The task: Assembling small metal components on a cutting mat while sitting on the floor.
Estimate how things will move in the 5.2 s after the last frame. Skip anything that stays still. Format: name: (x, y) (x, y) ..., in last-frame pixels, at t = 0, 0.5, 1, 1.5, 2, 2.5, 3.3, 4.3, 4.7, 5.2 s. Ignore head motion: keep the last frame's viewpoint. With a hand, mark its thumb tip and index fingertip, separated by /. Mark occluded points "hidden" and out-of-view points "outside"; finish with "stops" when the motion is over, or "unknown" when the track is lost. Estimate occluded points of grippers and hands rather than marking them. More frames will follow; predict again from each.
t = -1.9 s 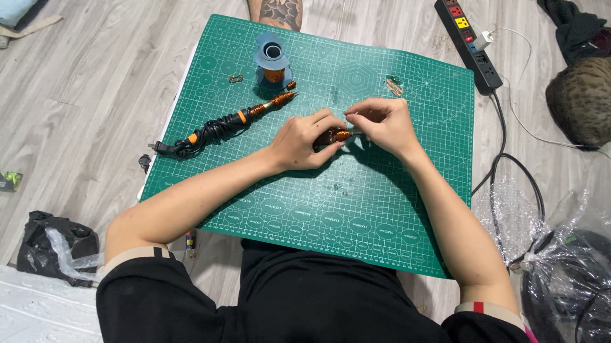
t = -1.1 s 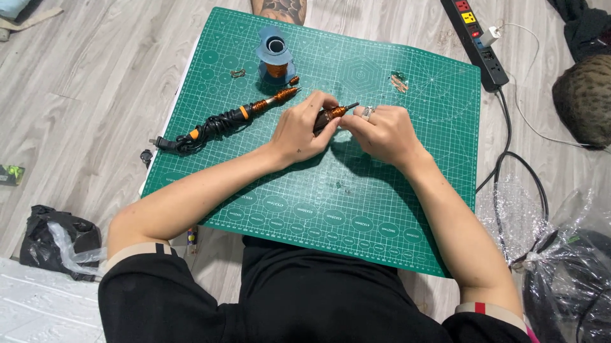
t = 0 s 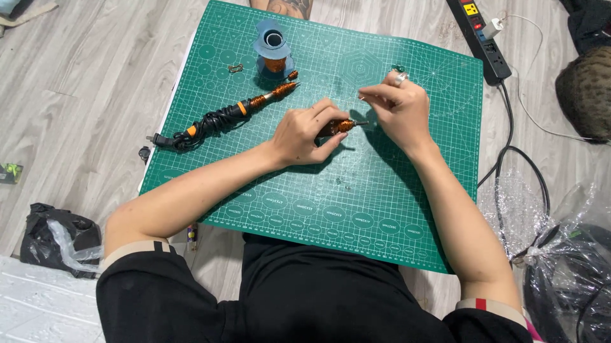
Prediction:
dark cylindrical tool with copper-wound tip: (331, 129) (333, 163) (335, 156) (331, 137) (326, 122) (326, 118) (326, 109) (333, 131) (330, 128) (325, 112)
left hand: (344, 133)/(347, 117) (346, 163)/(353, 155) (345, 155)/(353, 147) (345, 141)/(347, 128) (342, 126)/(340, 110) (342, 120)/(340, 108) (344, 113)/(339, 95) (345, 139)/(346, 117) (346, 133)/(345, 117) (341, 113)/(334, 102)
right hand: (362, 92)/(360, 94) (393, 71)/(400, 61) (363, 104)/(371, 66) (347, 115)/(343, 112) (350, 114)/(343, 114) (353, 116)/(346, 109) (352, 113)/(347, 112) stops

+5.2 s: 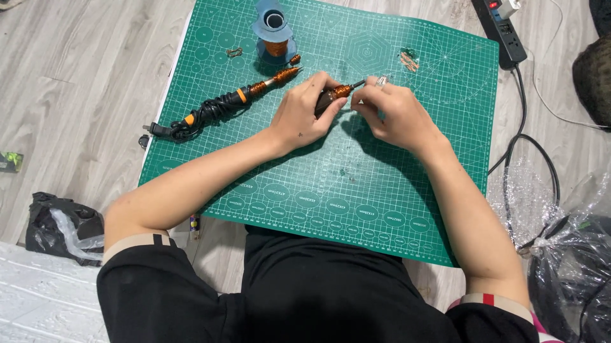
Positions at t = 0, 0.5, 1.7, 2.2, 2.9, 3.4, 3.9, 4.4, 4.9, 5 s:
dark cylindrical tool with copper-wound tip: (327, 99) (332, 106) (335, 128) (324, 94) (332, 107) (329, 105) (329, 106) (328, 114) (327, 94) (326, 95)
left hand: (344, 99)/(337, 88) (344, 108)/(344, 96) (348, 135)/(354, 118) (341, 92)/(335, 80) (345, 108)/(342, 98) (345, 106)/(339, 95) (345, 108)/(341, 100) (340, 122)/(344, 99) (339, 97)/(341, 74) (340, 97)/(341, 75)

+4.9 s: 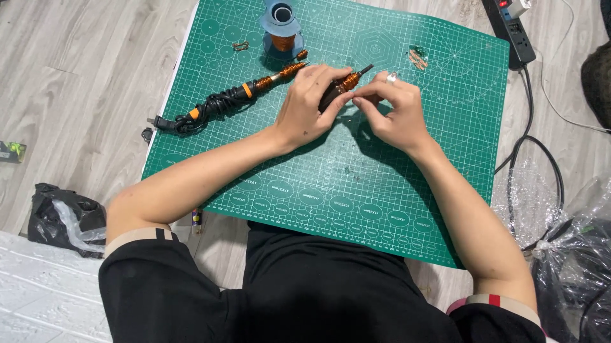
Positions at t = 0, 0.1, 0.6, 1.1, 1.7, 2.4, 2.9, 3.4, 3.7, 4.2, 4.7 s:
dark cylindrical tool with copper-wound tip: (334, 91) (334, 92) (334, 93) (339, 94) (331, 82) (330, 94) (333, 100) (337, 119) (341, 134) (343, 144) (340, 133)
left hand: (347, 95)/(349, 71) (348, 94)/(350, 72) (348, 97)/(350, 80) (346, 101)/(355, 74) (342, 88)/(344, 61) (347, 96)/(351, 82) (349, 97)/(348, 94) (350, 112)/(350, 116) (358, 150)/(360, 145) (354, 168)/(357, 160) (347, 176)/(351, 168)
right hand: (358, 101)/(355, 96) (358, 99)/(356, 97) (356, 100)/(355, 99) (354, 101)/(348, 100) (347, 111)/(341, 105) (352, 107)/(355, 113) (362, 108)/(370, 123) (352, 109)/(361, 111) (345, 106)/(350, 109) (338, 113)/(346, 98) (339, 117)/(342, 102)

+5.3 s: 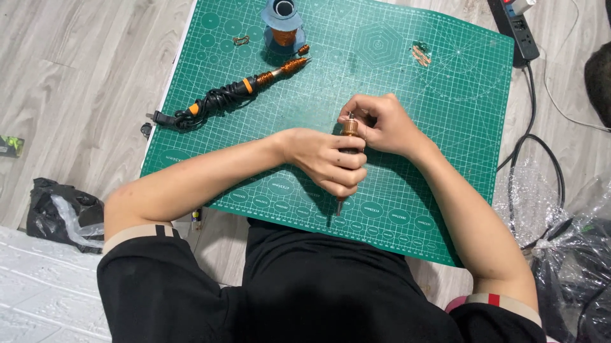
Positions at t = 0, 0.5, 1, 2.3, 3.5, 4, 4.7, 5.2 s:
dark cylindrical tool with copper-wound tip: (347, 156) (347, 146) (355, 155) (356, 159) (354, 144) (356, 164) (356, 148) (356, 148)
left hand: (350, 189)/(354, 181) (355, 177)/(358, 168) (359, 184)/(361, 173) (357, 182)/(357, 182) (361, 165)/(363, 167) (356, 193)/(356, 189) (363, 169)/(364, 169) (364, 168)/(363, 171)
right hand: (344, 119)/(345, 115) (378, 103)/(358, 71) (346, 117)/(346, 83) (353, 101)/(351, 67) (372, 90)/(370, 75) (362, 95)/(358, 85) (401, 67)/(384, 67) (395, 80)/(405, 72)

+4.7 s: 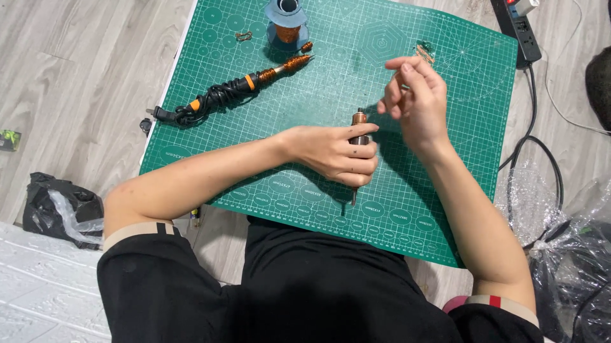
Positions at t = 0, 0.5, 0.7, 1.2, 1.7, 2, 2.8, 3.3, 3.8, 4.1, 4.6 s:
dark cylindrical tool with copper-wound tip: (358, 147) (358, 147) (357, 148) (357, 146) (354, 137) (356, 154) (358, 144) (347, 115) (342, 98) (329, 68) (341, 78)
left hand: (365, 168)/(366, 168) (366, 167)/(365, 170) (364, 173)/(363, 171) (364, 180)/(364, 170) (365, 167)/(366, 161) (362, 185)/(361, 179) (369, 164)/(366, 165) (365, 120)/(362, 114) (356, 99)/(357, 89) (353, 72)/(347, 57) (360, 83)/(364, 55)
right hand: (406, 65)/(389, 66) (400, 78)/(411, 70) (389, 102)/(368, 95) (410, 93)/(399, 115) (389, 99)/(379, 88) (374, 91)/(377, 84) (436, 36)/(445, 50) (401, 72)/(397, 64) (366, 96)/(362, 94) (367, 90)/(363, 89) (381, 80)/(375, 83)

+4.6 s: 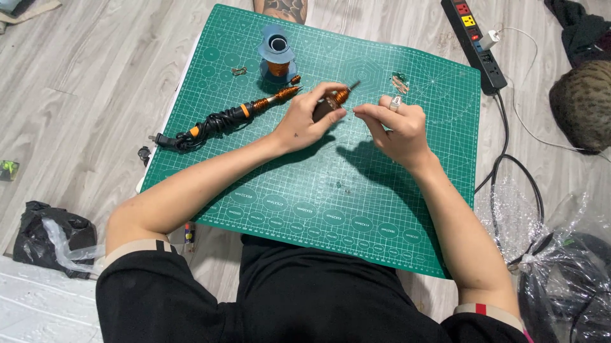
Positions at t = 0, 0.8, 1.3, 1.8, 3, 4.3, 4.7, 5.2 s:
dark cylindrical tool with copper-wound tip: (327, 106) (330, 128) (329, 132) (328, 125) (325, 112) (334, 135) (335, 138) (330, 115)
left hand: (344, 110)/(346, 87) (347, 135)/(353, 116) (347, 140)/(350, 125) (346, 130)/(345, 114) (341, 111)/(341, 97) (349, 142)/(347, 126) (342, 146)/(353, 127) (343, 120)/(343, 99)
right hand: (361, 107)/(356, 109) (355, 122)/(355, 118) (352, 116)/(353, 114) (352, 118)/(352, 114) (362, 112)/(348, 118) (351, 115)/(352, 120) stops

